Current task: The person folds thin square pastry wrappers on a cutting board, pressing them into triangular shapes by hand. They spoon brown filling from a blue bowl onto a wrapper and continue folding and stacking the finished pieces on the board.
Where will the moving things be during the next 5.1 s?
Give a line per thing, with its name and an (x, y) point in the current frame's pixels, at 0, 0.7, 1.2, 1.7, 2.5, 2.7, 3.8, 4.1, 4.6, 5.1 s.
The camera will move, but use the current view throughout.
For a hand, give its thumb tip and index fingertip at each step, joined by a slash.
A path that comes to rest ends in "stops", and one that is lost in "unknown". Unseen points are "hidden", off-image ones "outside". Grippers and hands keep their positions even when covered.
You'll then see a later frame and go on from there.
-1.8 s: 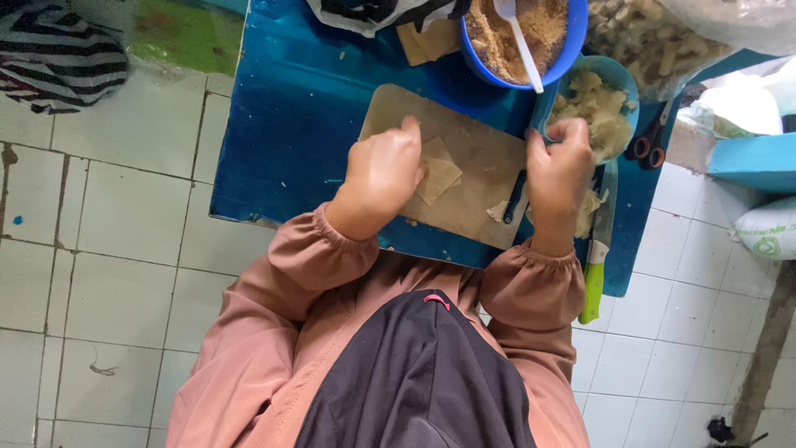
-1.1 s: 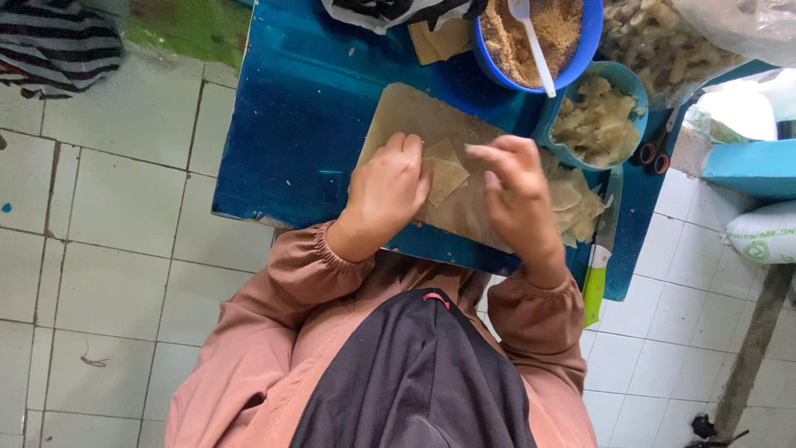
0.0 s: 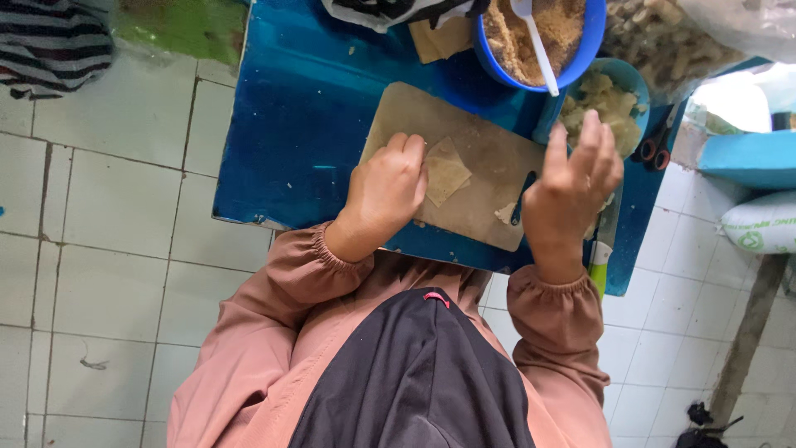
white plastic spoon: (536, 44) (562, 51) (582, 21) (516, 166) (486, 193) (511, 177) (562, 20) stops
left hand: (423, 164)/(414, 160) (424, 166)/(415, 162) (422, 165)/(414, 163) (419, 169)/(410, 169) (426, 173)/(419, 168) (429, 171)/(424, 169) (436, 174)/(426, 171) (435, 175)/(426, 172) (418, 206)/(422, 178) (417, 181)/(424, 172)
right hand: (559, 168)/(562, 132) (610, 69)/(607, 64) (634, 7)/(610, 8) (567, 164)/(545, 162) (513, 205)/(501, 196) (553, 182)/(535, 177) (476, 178)/(483, 170) (457, 177)/(468, 168) (453, 181)/(457, 177) (451, 185)/(454, 175)

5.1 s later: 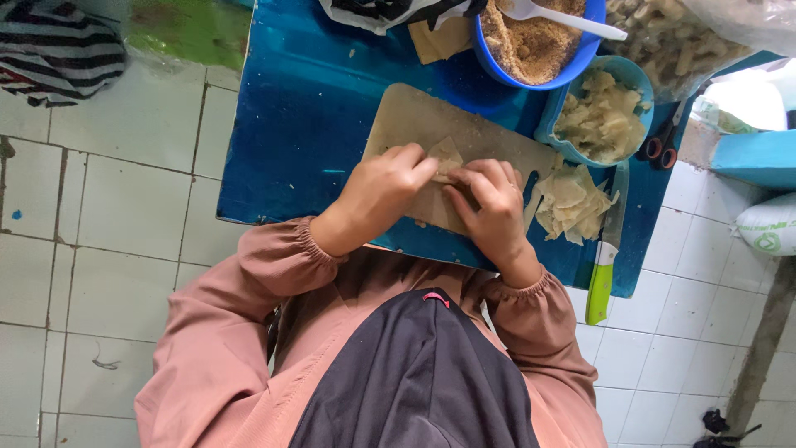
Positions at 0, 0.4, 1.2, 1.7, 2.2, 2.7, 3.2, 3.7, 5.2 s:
thin square pastry wrapper: (445, 165) (445, 161) (445, 161) (441, 155) (453, 146) (448, 132) hidden hidden hidden
left hand: (418, 181)/(425, 172) (430, 164)/(420, 160) (426, 153)/(419, 149) (423, 154)/(419, 145) (430, 163)/(436, 147) (386, 124)/(403, 70) (391, 141)/(387, 91) (427, 169)/(409, 172) (439, 153)/(458, 144)
right hand: (452, 185)/(455, 175) (454, 172)/(464, 170) (459, 166)/(470, 162) (457, 160)/(461, 156) (455, 161)/(458, 144) (453, 142)/(459, 124) outside (559, 216)/(564, 211) (464, 200)/(449, 184)

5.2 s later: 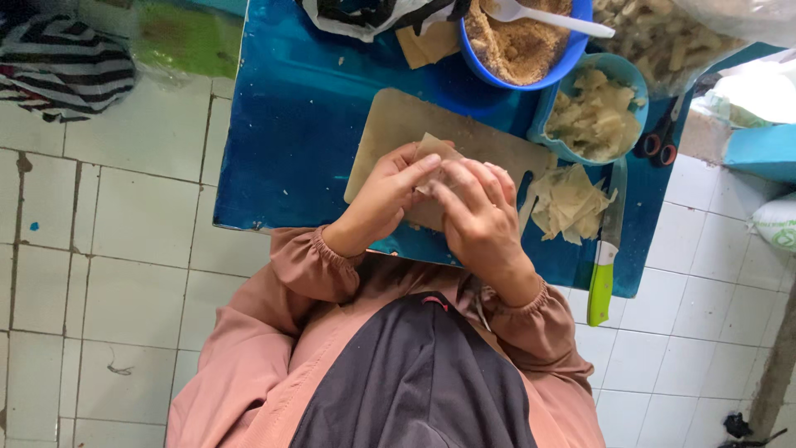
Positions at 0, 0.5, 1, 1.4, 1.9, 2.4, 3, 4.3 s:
thin square pastry wrapper: (434, 158) (446, 167) (455, 162) (462, 165) (460, 162) (466, 166) stops
small pastry wrapper piece: hidden hidden hidden hidden hidden hidden (521, 219) (478, 221)
left hand: (432, 156)/(451, 146) (432, 177)/(437, 145) (424, 168)/(439, 134) (427, 197)/(445, 170) (423, 199)/(438, 175) (446, 201)/(461, 172) (505, 213)/(514, 208) (460, 203)/(464, 188)
right hand: (457, 202)/(440, 186) (468, 171)/(469, 165) (477, 169)/(479, 160) (491, 175)/(494, 168) (473, 189)/(478, 181) (589, 203)/(594, 203) (557, 226)/(565, 206) (500, 211)/(503, 202)

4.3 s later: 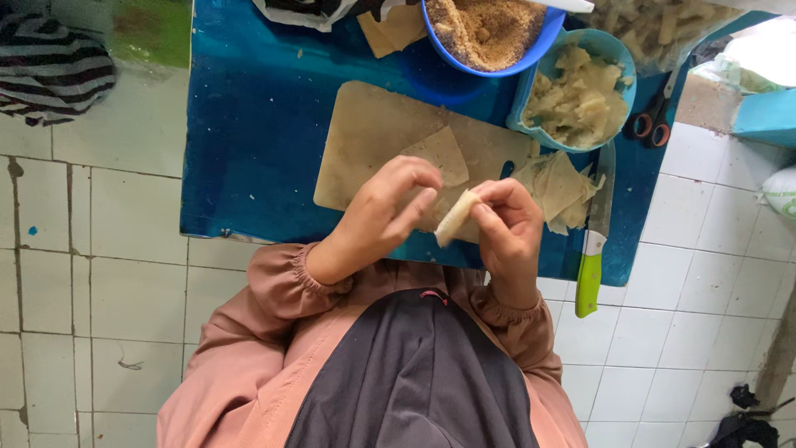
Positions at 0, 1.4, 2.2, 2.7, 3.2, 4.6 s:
white plastic spoon: (562, 4) (562, 4) (562, 4) (562, 4) (562, 4) outside
small pastry wrapper piece: (455, 217) (436, 197) stops
left hand: (435, 199)/(439, 183) (417, 156)/(418, 147) (429, 151)/(413, 142) (426, 151)/(411, 147) (425, 150)/(411, 145) (428, 158)/(417, 153)
right hand: (478, 205)/(481, 195) (526, 138)/(543, 117) (520, 133)/(540, 128) (478, 171)/(451, 133) (473, 167)/(452, 132) outside

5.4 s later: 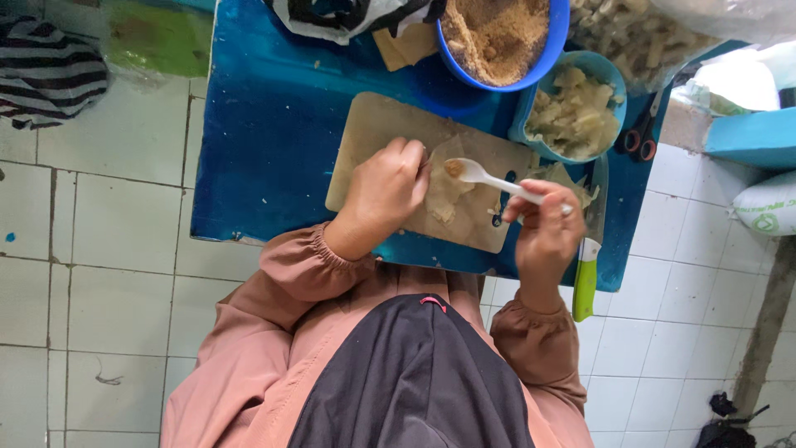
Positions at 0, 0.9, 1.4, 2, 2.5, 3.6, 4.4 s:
white plastic spoon: (504, 185) (538, 143) (530, 28) stops
left hand: (428, 166)/(417, 164) (436, 172)/(431, 171) (437, 179)/(436, 175) (435, 184)/(451, 173) (419, 189)/(433, 175) (429, 177)/(432, 169) (437, 165)/(435, 158)
right hand: (557, 195)/(532, 186) (601, 159)/(575, 150) (555, 99)/(559, 103) (472, 176)/(482, 163) (452, 205)/(456, 185) (455, 177)/(462, 177) (457, 175)/(462, 173)

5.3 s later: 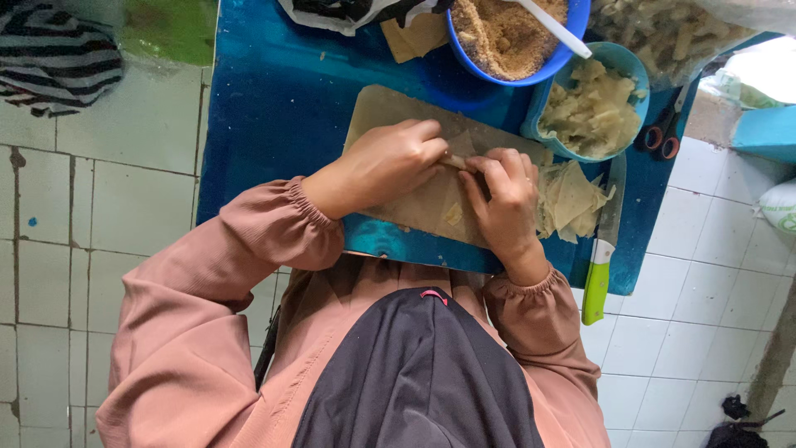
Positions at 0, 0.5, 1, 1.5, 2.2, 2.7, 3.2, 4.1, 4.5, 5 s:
thin square pastry wrapper: (454, 161) (459, 161) (460, 154) (461, 149) (468, 128) hidden hidden hidden hidden hidden
thin square pastry wrapper: hidden hidden hidden hidden hidden hidden hidden (516, 172) (508, 173) (473, 177)
left hand: (432, 166)/(430, 161) (439, 153)/(441, 150) (444, 145)/(439, 141) (438, 152)/(442, 146) (407, 134)/(428, 76) (363, 160)/(341, 109) (365, 158)/(340, 109) (487, 197)/(503, 170) (435, 153)/(446, 155) (466, 179)/(468, 169)
right hand: (463, 174)/(470, 164) (471, 163)/(476, 160) (473, 159)/(480, 156) (472, 162)/(473, 153) (486, 143)/(490, 127) outside outside (515, 193)/(530, 193) (507, 187)/(524, 169) (493, 184)/(496, 176)

